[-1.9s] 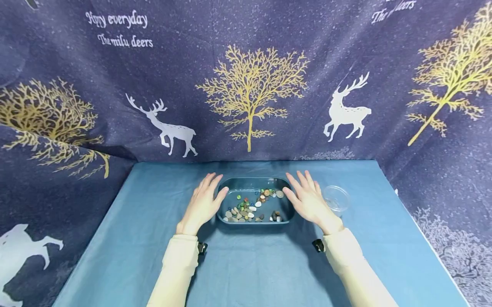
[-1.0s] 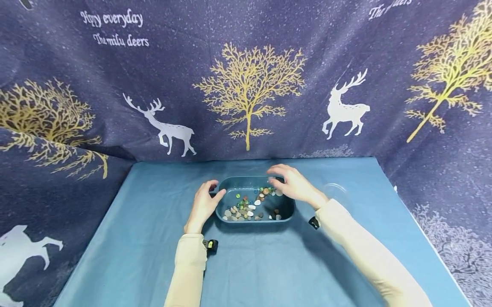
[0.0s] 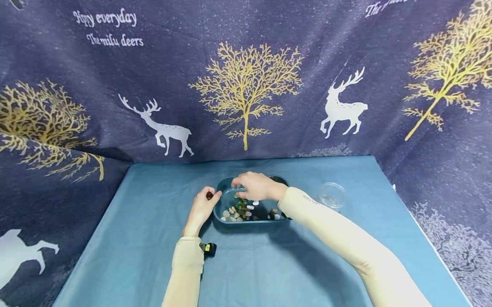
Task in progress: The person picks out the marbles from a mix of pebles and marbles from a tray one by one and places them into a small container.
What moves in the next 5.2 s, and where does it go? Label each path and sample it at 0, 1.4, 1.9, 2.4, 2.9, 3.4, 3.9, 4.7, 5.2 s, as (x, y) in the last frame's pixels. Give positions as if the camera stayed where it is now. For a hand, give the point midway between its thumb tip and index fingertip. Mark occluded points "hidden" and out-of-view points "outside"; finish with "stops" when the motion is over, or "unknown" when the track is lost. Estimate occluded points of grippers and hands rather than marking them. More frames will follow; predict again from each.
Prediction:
light green glass marble: (236, 196) (235, 190) (243, 180) (258, 180) (281, 173) (304, 172) (327, 178) (327, 196) (327, 199)
right hand: (232, 193) (233, 195) (242, 184) (255, 183) (279, 175) (303, 173) (327, 179) (327, 198) (328, 200)

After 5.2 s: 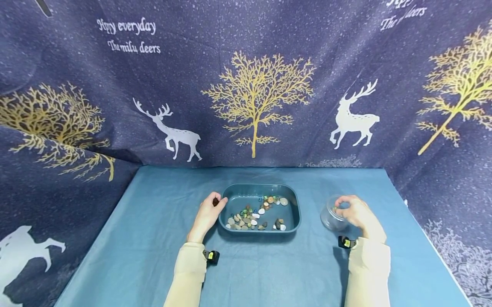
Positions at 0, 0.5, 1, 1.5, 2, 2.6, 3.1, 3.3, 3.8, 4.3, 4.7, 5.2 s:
blue glass marble: (261, 200) (261, 200) (261, 200) (261, 200) (261, 200) hidden hidden hidden (257, 206) (258, 205) (268, 199) (282, 197)
right hand: (337, 212) (335, 205) (332, 194) (294, 194) (264, 205) (253, 209) (253, 211) (255, 211) (254, 210) (256, 208) (267, 202) (283, 200)

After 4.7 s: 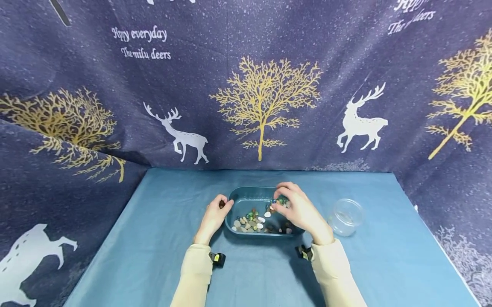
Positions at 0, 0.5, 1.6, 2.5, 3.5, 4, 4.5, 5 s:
blue glass marble: (274, 201) (289, 200) (337, 195) (345, 208) hidden hidden hidden hidden
right hand: (273, 205) (289, 202) (336, 197) (346, 211) (347, 206) (325, 197) (297, 200) (285, 202)

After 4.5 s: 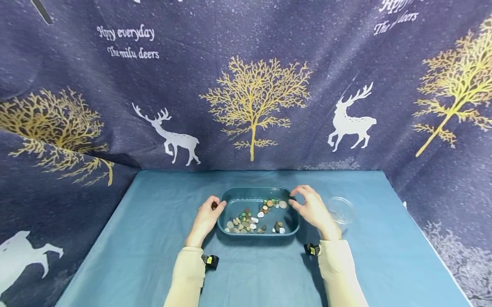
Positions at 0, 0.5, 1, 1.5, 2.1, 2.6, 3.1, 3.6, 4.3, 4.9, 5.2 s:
teal glass marble: (277, 201) (277, 201) (277, 201) (277, 200) (284, 195) (314, 191) (336, 202) hidden hidden hidden hidden
right hand: (290, 200) (277, 202) (276, 202) (275, 205) (284, 197) (314, 194) (336, 203) (337, 198) (284, 191) (273, 201) (273, 204)

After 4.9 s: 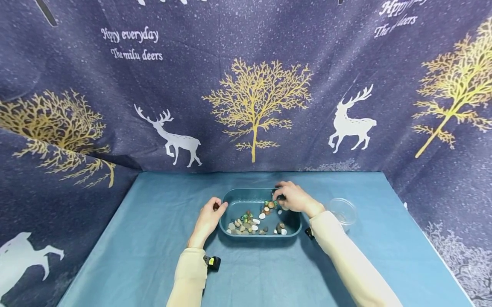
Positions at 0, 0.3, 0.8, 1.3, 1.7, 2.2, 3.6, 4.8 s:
dark green glass marble: (275, 203) (275, 203) (276, 202) (280, 195) (294, 193) (312, 195) (335, 210) hidden
right hand: (275, 202) (274, 205) (274, 208) (279, 199) (293, 196) (311, 197) (335, 213) (315, 192)

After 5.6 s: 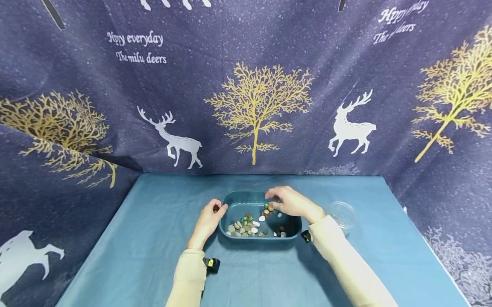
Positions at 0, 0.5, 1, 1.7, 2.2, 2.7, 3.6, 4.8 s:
yellow-green glass marble: (267, 206) (267, 206) (266, 206) (269, 205) (277, 201) (288, 199) (325, 199) (336, 212)
right hand: (266, 203) (267, 209) (264, 211) (266, 211) (275, 205) (287, 203) (324, 202) (336, 216)

